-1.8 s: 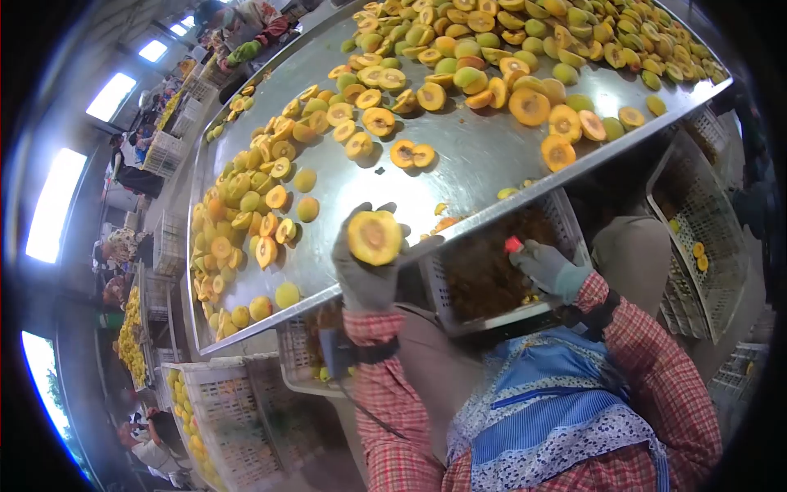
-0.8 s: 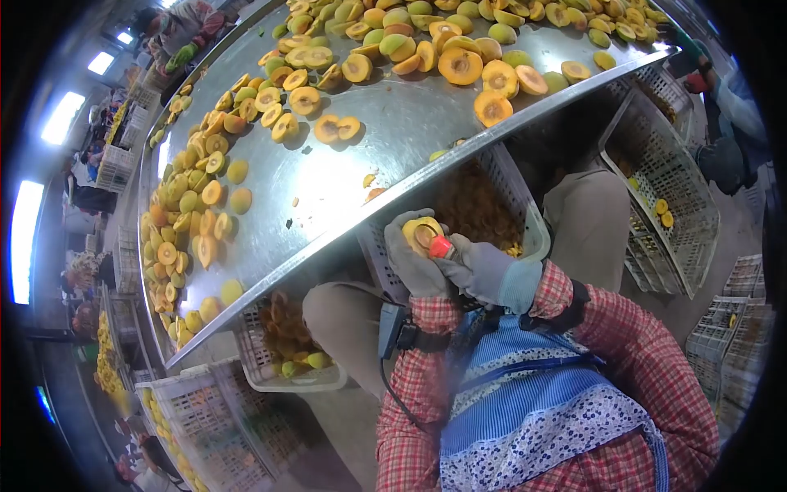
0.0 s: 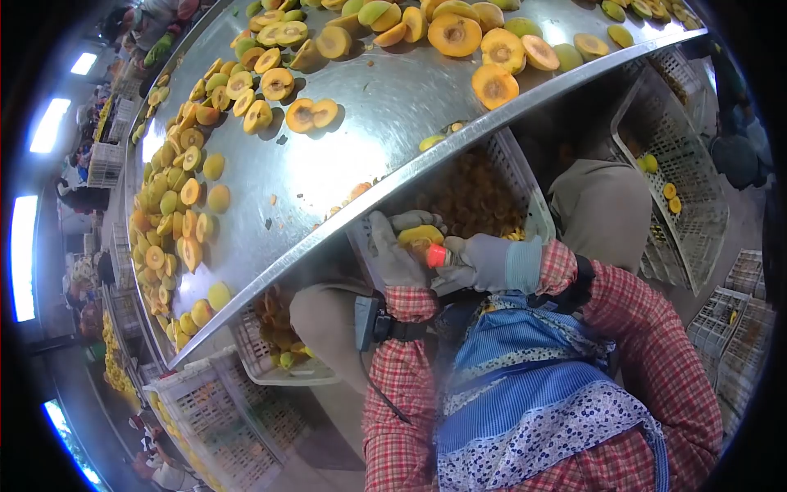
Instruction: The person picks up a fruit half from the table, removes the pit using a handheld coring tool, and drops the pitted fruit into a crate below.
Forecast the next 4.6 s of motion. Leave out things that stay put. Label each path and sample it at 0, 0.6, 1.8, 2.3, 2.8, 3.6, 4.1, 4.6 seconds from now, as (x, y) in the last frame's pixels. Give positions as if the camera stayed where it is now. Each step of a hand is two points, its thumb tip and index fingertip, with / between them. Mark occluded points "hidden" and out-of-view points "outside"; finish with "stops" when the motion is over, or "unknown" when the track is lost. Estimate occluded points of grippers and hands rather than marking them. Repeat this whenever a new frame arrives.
red-handled coring tool: (435, 256) (425, 263) (451, 214) (447, 213) (426, 273) stops
yellow peach half: (204, 228) (204, 228) (204, 228) (210, 225) (335, 275) (404, 267) (401, 269) (406, 262)
left hand: (389, 216)/(411, 215) (397, 218)/(410, 220) (206, 359)/(199, 347) (213, 217)/(199, 216) (265, 280)/(327, 243) (341, 273)/(402, 245) (342, 268)/(391, 243) (355, 254)/(407, 247)
right hand: (441, 274)/(440, 260) (440, 279)/(440, 293) (454, 227)/(459, 236) (450, 232)/(462, 246) (434, 294)/(444, 286) (435, 302)/(445, 278) (429, 302)/(433, 303) (431, 302)/(436, 295)

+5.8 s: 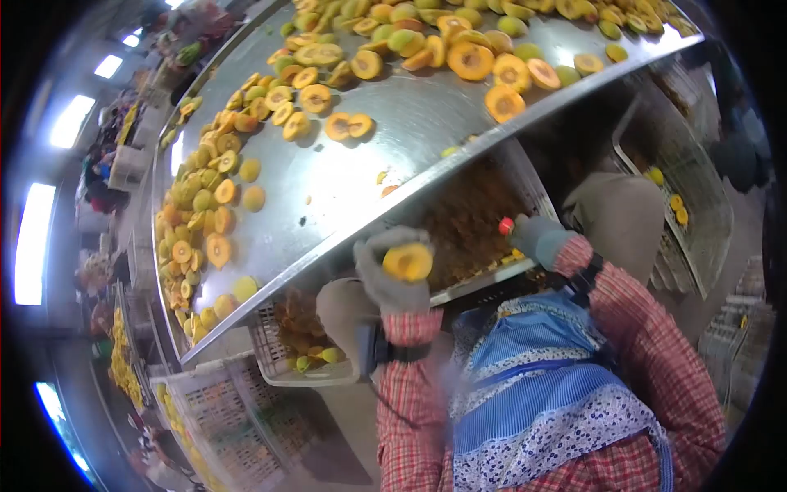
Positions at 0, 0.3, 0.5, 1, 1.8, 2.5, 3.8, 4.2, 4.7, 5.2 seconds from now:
red-handled coring tool: (505, 226) (488, 255) (484, 245) (465, 241) (443, 258) (455, 241) (447, 236) (451, 229) (447, 238) (456, 243)
yellow peach half: (407, 262) (260, 339) hidden hidden hidden hidden hidden hidden hidden hidden
orange peach half: (252, 198) (252, 198) (252, 198) (273, 179) (412, 244) (419, 231) (430, 226) (434, 221) (432, 225) (442, 226)
left hand: (369, 245)/(401, 244) (238, 332)/(225, 331) (212, 286)/(206, 284) (267, 175)/(275, 164) (353, 233)/(416, 217) (383, 220)/(401, 200) (395, 217)/(417, 210) (403, 212)/(430, 199) (410, 215)/(411, 216) (408, 204)/(451, 208)
right hand: (517, 244)/(521, 237) (498, 266)/(508, 253) (489, 260)/(505, 244) (472, 264)/(477, 248) (448, 282)/(462, 265) (457, 263)/(471, 261) (448, 252)/(454, 247) (452, 243)/(457, 240) (450, 253)/(452, 247) (459, 256)/(456, 252)

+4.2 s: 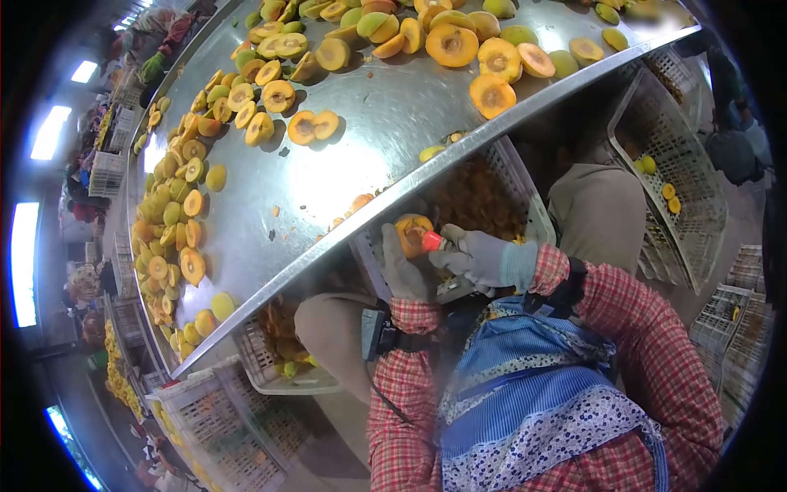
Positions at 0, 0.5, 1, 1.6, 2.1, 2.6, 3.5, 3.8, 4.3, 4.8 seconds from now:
red-handled coring tool: (432, 242) (428, 251) (438, 258) (440, 262) (435, 265) (472, 215) (462, 230) (460, 232) (463, 225) (428, 254)
orange peach half: (413, 234) (411, 237) (422, 242) (425, 247) (421, 250) (418, 246) hidden hidden hidden hidden
yellow peach half: (259, 129) (259, 129) (259, 129) (259, 129) (259, 129) (259, 129) (259, 129) (269, 129) (347, 135) (395, 249)
joined pair of orange peach halves: (312, 127) (312, 127) (312, 127) (312, 127) (312, 127) (312, 127) (312, 127) (312, 127) (405, 146) (400, 157)
left hand: (378, 227)/(408, 208) (385, 229)/(388, 227) (382, 220)/(431, 220) (385, 227)/(433, 230) (380, 228)/(432, 235) (369, 235)/(417, 225) (267, 130)/(260, 132) (274, 120)/(261, 121) (350, 127)/(341, 121) (355, 262)/(375, 222)
right hand: (433, 261)/(440, 252) (432, 269)/(434, 259) (442, 274)/(439, 265) (440, 278)/(444, 272) (441, 278)/(444, 288) (488, 233)/(490, 250) (467, 254)/(475, 237) (469, 256)/(479, 237) (469, 255)/(473, 247) (432, 282)/(422, 282)

